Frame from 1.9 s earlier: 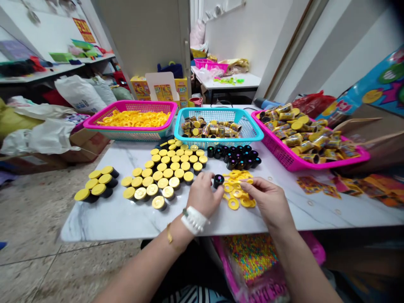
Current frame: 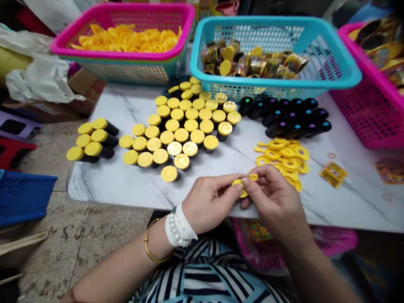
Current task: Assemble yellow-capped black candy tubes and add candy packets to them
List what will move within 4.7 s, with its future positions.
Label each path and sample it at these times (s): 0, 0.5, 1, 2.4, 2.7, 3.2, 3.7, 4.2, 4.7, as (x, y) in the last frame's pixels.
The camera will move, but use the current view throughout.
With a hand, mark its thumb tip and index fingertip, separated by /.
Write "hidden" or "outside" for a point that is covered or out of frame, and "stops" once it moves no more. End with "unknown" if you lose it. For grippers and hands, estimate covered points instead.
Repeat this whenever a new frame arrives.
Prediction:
black candy tube with purple center: (239, 191) (237, 190) (236, 189) (197, 168) stops
yellow flip cap: (241, 186) (247, 182) (235, 189) (198, 161) stops
black candy tube with green center: (246, 104) (246, 104) (246, 104) (246, 104) (245, 107) (227, 167) (232, 183) (231, 185) (234, 190)
yellow flip cap: hidden hidden hidden hidden hidden hidden hidden (249, 195) (244, 205)
black candy tube with blue center: hidden hidden hidden hidden hidden (241, 161) (246, 152) (245, 157) (245, 157)
left hand: (245, 187)/(255, 188) (240, 179)/(246, 200) (241, 196)/(243, 184) (230, 194)/(229, 187) (232, 196)/(230, 190) (226, 189)/(219, 164) (234, 192)/(234, 174) (232, 194)/(231, 181) (234, 199)/(234, 187)
right hand: (242, 177)/(248, 180) (241, 183)/(250, 187) (254, 183)/(247, 190) (249, 108)/(249, 103) (250, 108)/(249, 107) (240, 168)/(240, 169) (253, 162)/(247, 163) (238, 212)/(249, 187) (245, 210)/(245, 205)

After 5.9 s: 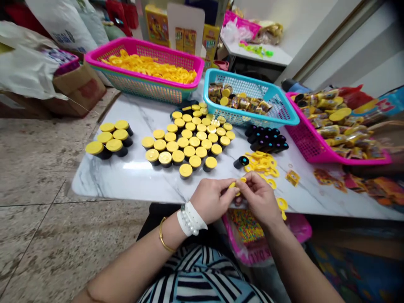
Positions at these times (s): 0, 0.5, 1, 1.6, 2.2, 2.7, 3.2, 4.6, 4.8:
black candy tube with green center: (232, 189) (234, 189) (231, 191) (219, 186) (199, 178) stops
yellow flip cap: (235, 186) (236, 186) (233, 188) (221, 178) (201, 172) stops
black candy tube with blue center: (241, 162) (241, 162) (241, 162) (241, 162) (241, 162) (240, 183) (240, 186) (239, 190) (227, 178)
yellow flip cap: hidden hidden hidden hidden hidden (267, 194) (242, 184) (240, 186) (226, 172)
left hand: (238, 188)/(238, 197) (233, 189)/(240, 184) (232, 195)/(235, 190) (224, 199)/(219, 187) (237, 175)/(236, 149) (240, 189)/(242, 180) (242, 190)/(242, 185) (241, 198)/(242, 184) (236, 199)/(238, 194)
right hand: (234, 180)/(241, 185) (247, 178)/(239, 183) (230, 185)/(233, 183) (215, 178)/(218, 178) unknown

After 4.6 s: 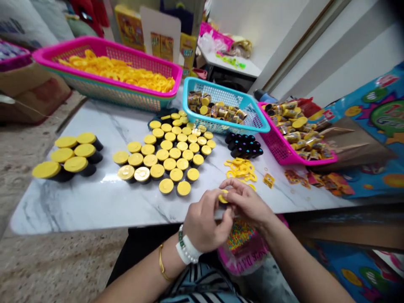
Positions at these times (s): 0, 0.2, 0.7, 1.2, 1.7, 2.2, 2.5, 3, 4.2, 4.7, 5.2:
black candy tube with blue center: (223, 200) (211, 189) (197, 187) stops
yellow flip cap: (223, 196) (210, 183) (198, 181) stops
black candy tube with purple center: hidden hidden hidden hidden (234, 198) (231, 200) (234, 198) (235, 204) (232, 203) (206, 178) (206, 178)
yellow flip cap: hidden hidden (240, 185) (250, 201) (252, 188) (238, 199) (239, 198) (241, 200) (234, 201) (208, 172) (208, 172)
yellow flip cap: hidden hidden hidden (231, 182) (231, 182) (231, 182) (231, 182) (231, 182) (231, 182) (231, 188) (232, 194)
left hand: (225, 208)/(225, 194) (221, 210)/(222, 206) (233, 181)/(235, 175) (240, 151)/(233, 148) (237, 203)/(238, 194) (232, 206)/(234, 197) (239, 196)/(238, 201) (238, 195)/(237, 198) (232, 209)/(233, 200) (223, 207)/(232, 204) (239, 153)/(240, 140)
right hand: (221, 192)/(221, 186) (207, 182)/(209, 179) (239, 192)/(241, 181) (237, 197)/(242, 187) (250, 196)/(250, 180) (238, 206)/(234, 193) (238, 205)/(234, 195) (238, 202)/(236, 197) (234, 199)/(233, 195) (227, 171)/(224, 164) (234, 215)/(238, 198)

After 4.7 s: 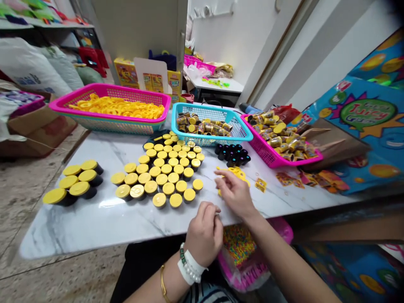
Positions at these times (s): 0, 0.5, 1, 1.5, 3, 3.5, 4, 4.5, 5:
black candy tube with blue center: hidden hidden (226, 155) (230, 210) (228, 210) (232, 213) (229, 212) (227, 216) (198, 179)
yellow flip cap: (226, 198) (227, 204) (229, 215) (240, 206) (232, 208) (233, 211) (231, 212) (230, 212) (199, 174)
left hand: (215, 217)/(222, 213) (227, 164)/(226, 152) (230, 157)/(224, 153) (232, 217)/(229, 208) (234, 211)/(232, 210) (234, 219)/(232, 206) (235, 217)/(231, 211) (229, 217)/(225, 211) (221, 217)/(223, 218)
right hand: (215, 182)/(213, 175) (229, 225)/(230, 207) (236, 226)/(232, 220) (241, 204)/(239, 205) (229, 205)/(234, 208) (236, 197)/(237, 209) (229, 208)/(231, 204) (227, 215)/(228, 207) (210, 174)/(208, 169)

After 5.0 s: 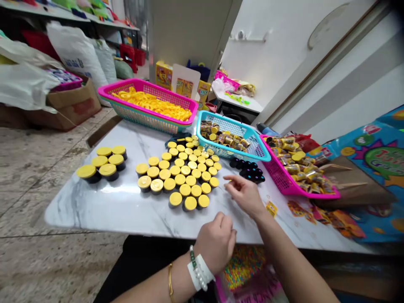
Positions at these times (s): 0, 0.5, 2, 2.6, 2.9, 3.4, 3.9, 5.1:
black candy tube with purple center: (234, 162) (234, 162) (224, 219) (225, 224) (225, 223) (227, 225) (226, 225) (230, 226)
yellow flip cap: hidden hidden (236, 237) (230, 222) (228, 220) (229, 222) (228, 223) (232, 224)
left hand: (230, 231)/(232, 232) (234, 231)/(233, 233) (225, 227)/(227, 211) (226, 229)/(227, 219) (226, 230)/(227, 222) (228, 231)/(227, 225) (227, 232)/(226, 226) (232, 231)/(231, 217)
right hand: (226, 184)/(223, 178) (236, 161)/(237, 162) (238, 244)/(239, 246) (227, 216)/(227, 214) (226, 214)/(227, 217) (228, 214)/(230, 219) (229, 215)/(231, 220) (237, 217)/(235, 224)

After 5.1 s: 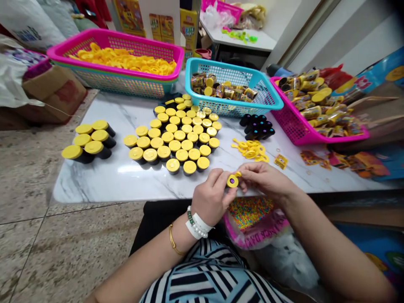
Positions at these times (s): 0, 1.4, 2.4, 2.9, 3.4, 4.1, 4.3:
black candy tube with purple center: (232, 183) (232, 167) (215, 158) stops
yellow flip cap: (233, 181) (234, 161) (217, 152) stops
black candy tube with blue center: hidden hidden (239, 162) (230, 179) (227, 181) stops
yellow flip cap: hidden hidden hidden (266, 159) (257, 184) (238, 187) (231, 181)
left hand: (235, 187)/(233, 175) (224, 186)/(224, 183) (229, 186)/(226, 167) (232, 185)/(231, 169) (230, 188)/(228, 177) (231, 186)/(228, 176) (231, 185)/(228, 178)
right hand: (239, 174)/(238, 180) (226, 169)/(226, 160) (245, 164)/(245, 168) (268, 158)/(266, 157) (259, 184)/(253, 179) (238, 185)/(240, 181) (229, 178)/(236, 179)

